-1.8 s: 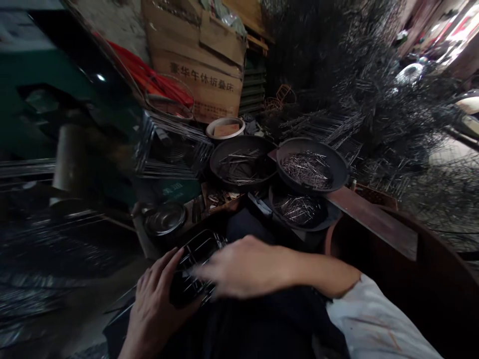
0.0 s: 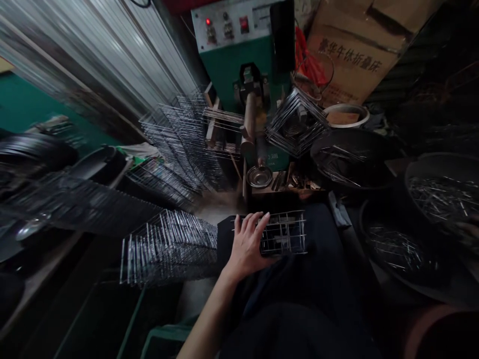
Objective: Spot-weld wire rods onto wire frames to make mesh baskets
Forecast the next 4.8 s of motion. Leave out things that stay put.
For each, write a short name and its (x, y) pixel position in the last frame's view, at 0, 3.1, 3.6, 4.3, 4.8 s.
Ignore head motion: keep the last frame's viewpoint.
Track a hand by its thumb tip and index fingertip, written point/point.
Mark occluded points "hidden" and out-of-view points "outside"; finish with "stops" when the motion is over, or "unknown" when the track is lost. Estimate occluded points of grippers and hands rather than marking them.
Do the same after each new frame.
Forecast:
small wire mesh basket: (275, 233) (283, 243) (279, 239) (287, 219) (284, 208)
bunch of short wire rods: hidden hidden hidden outside (318, 209)
left hand: (277, 255)/(268, 216) (291, 262)/(289, 244) (276, 256)/(276, 238) (278, 233)/(273, 210) (274, 223)/(269, 202)
right hand: (448, 203)/(469, 226) (435, 223)/(437, 220) unknown

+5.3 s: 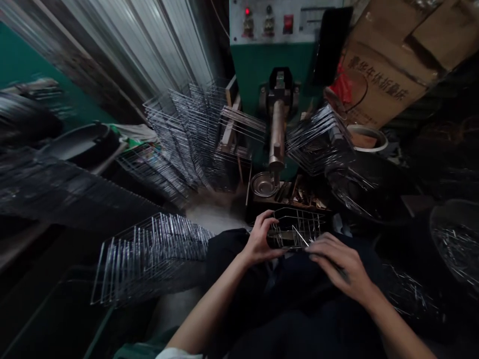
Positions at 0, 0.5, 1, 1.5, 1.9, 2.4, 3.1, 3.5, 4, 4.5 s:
small wire mesh basket: (294, 229) (298, 224) (298, 219) (298, 209) (296, 201) (292, 198) (286, 195) (287, 193) (288, 189) (286, 186)
bunch of short wire rods: (302, 238) (291, 233) hidden hidden hidden hidden (283, 200) hidden hidden hidden
left hand: (285, 249)/(278, 222) (289, 246)/(279, 219) (286, 242)/(277, 216) (287, 231)/(275, 207) (284, 220)/(273, 199) (283, 215)/(271, 194) (279, 203)/(268, 185) (279, 202)/(269, 185) (277, 196)/(268, 180) unknown
right hand: (311, 257)/(301, 252) (299, 243)/(284, 231) (297, 242)/(281, 232) (293, 226)/(278, 221) (288, 214)/(276, 212) (285, 209)/(272, 206) (279, 197)/(276, 196) (280, 196)/(277, 194) (280, 189)/(280, 190) (280, 185)/(281, 188)

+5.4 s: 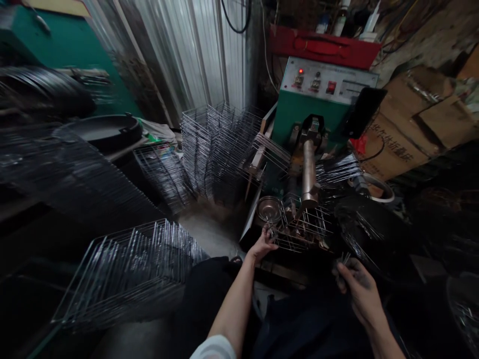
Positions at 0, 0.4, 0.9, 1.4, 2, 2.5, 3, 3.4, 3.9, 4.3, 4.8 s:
small wire mesh basket: (298, 228) (273, 245) (316, 256) (321, 252) (318, 238) (320, 241) (315, 238) (311, 229) (306, 225) (302, 225) (301, 226)
bunch of short wire rods: (344, 262) (335, 295) hidden hidden hidden hidden hidden hidden hidden hidden (331, 248)
left hand: (277, 249)/(269, 221) (249, 267)/(241, 228) (295, 273)/(286, 244) (300, 271)/(292, 245) (299, 254)/(292, 231) (300, 252)/(293, 231) (298, 251)/(292, 229) (294, 237)/(289, 218) (292, 226)/(287, 209) (285, 234)/(275, 205) (281, 247)/(272, 221)
right hand: (338, 264)/(342, 265) (340, 293)/(322, 281) (308, 276)/(300, 275) (309, 270)/(295, 257) (307, 252)/(294, 244) (307, 249)/(293, 242) (305, 248)/(294, 241) (302, 232)/(299, 229) (302, 220)/(303, 223) (308, 222)/(306, 222) (326, 244)/(329, 247)

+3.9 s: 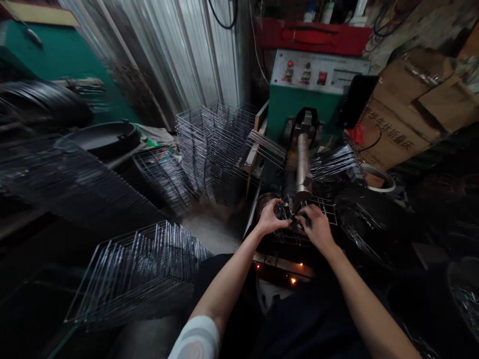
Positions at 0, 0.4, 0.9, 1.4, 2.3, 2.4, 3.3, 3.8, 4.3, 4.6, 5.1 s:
small wire mesh basket: (303, 219) (299, 220) (299, 221) (283, 246) (319, 240) (319, 241) (316, 235) (313, 232) (307, 225) (303, 220) (301, 218)
bunch of short wire rods: hidden hidden (326, 240) (310, 280) hidden hidden hidden hidden hidden hidden hidden
left hand: (289, 221)/(284, 204) (283, 230)/(272, 201) (280, 242)/(271, 217) (262, 267)/(253, 227) (296, 257)/(290, 218) (296, 258)/(289, 219) (296, 249)/(290, 227) (294, 244)/(289, 222) (291, 230)/(286, 211) (291, 224)/(285, 204) (292, 220)/(285, 201)
right hand: (298, 214)/(300, 218) (304, 216)/(302, 217) (321, 237)/(326, 239) (309, 289)/(294, 276) (308, 258)/(293, 245) (308, 259)/(293, 248) (304, 249)/(292, 240) (302, 243)/(291, 236) (298, 228)/(290, 224) (300, 219)/(299, 220) (300, 216)/(298, 218)

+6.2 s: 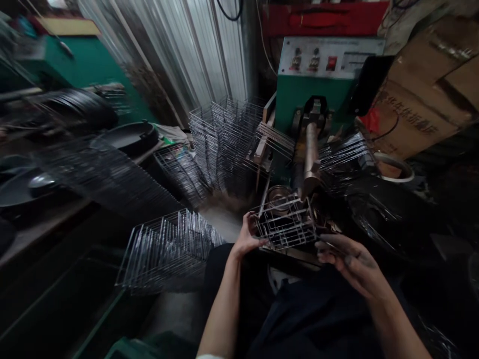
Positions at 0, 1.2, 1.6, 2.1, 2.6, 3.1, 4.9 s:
small wire mesh basket: (284, 223) (324, 226) (323, 219) (323, 220) (315, 212) (310, 206) (304, 202)
left hand: (269, 243)/(256, 214) (304, 240)/(300, 217) (304, 233)/(300, 210) (304, 230)/(299, 209) (301, 218)/(297, 199) (300, 209)/(294, 190) (303, 215)/(289, 195)
right hand: (345, 254)/(322, 241) (312, 238)/(301, 232) (310, 229)/(300, 225) (310, 227)/(301, 223) (307, 213)/(306, 211) (309, 203)/(309, 206) (410, 322)/(407, 328)

